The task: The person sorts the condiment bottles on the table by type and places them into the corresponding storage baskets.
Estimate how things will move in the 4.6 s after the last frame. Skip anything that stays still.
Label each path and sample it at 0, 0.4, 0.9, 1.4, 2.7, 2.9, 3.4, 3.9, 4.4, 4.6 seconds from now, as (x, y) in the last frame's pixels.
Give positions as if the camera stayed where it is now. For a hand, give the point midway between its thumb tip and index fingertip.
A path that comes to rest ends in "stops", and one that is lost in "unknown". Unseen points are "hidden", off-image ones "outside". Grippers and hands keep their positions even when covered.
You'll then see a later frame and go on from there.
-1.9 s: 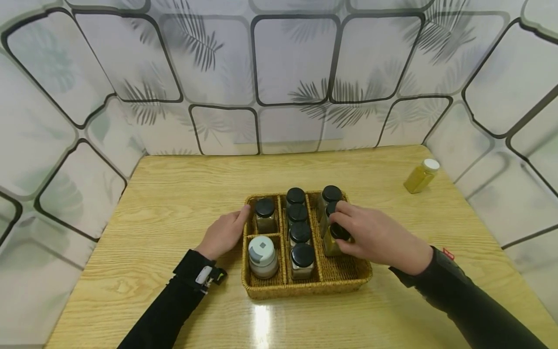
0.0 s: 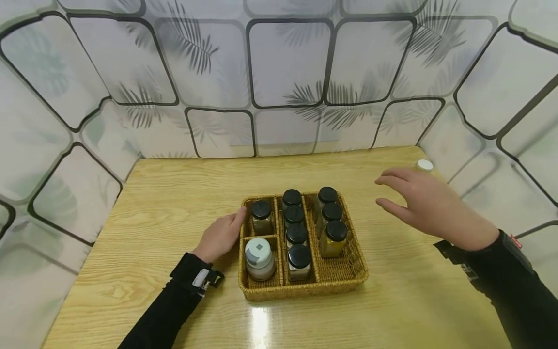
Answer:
yellow bottle with white cap: (423, 168) (423, 168) (423, 168) (423, 168) (411, 175) stops
right hand: (377, 195) (395, 183) (416, 170) (422, 169) (412, 172) stops

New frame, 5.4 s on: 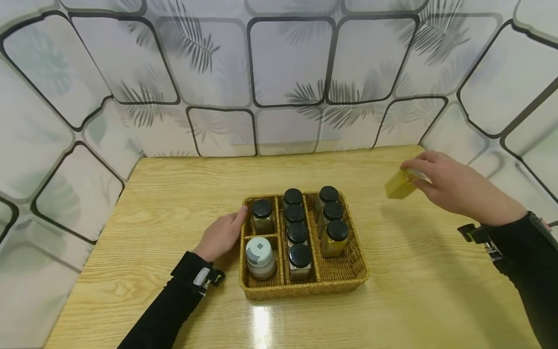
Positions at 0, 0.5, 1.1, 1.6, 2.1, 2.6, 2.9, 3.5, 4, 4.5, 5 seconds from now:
yellow bottle with white cap: (403, 183) (391, 191) (374, 213) (364, 231) (355, 246) (346, 254) (342, 257) (335, 263) stops
right hand: (406, 177) (394, 185) (378, 206) (369, 227) (359, 241) (349, 253) (345, 257) (337, 263) (335, 260) stops

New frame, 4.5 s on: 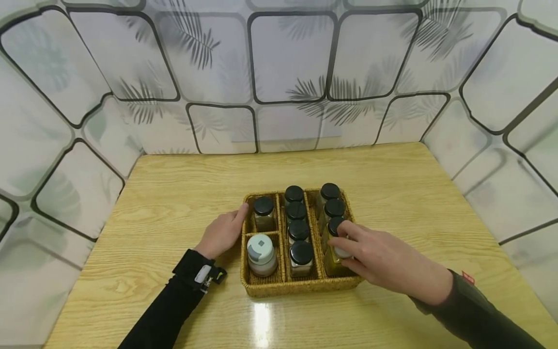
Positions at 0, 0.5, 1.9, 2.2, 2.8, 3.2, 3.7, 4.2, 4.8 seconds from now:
woven divided basket: (303, 243) (303, 243) (303, 243) (303, 243) (303, 243) (304, 244) (303, 240) (303, 225) (300, 207)
left hand: (247, 213) (246, 216) (246, 216) (248, 213) (243, 217) (245, 220) (245, 215) (247, 201) (249, 186)
right hand: (335, 254) (336, 254) (351, 234) (357, 226) (350, 221) (351, 219) (349, 214) (346, 201) (342, 185)

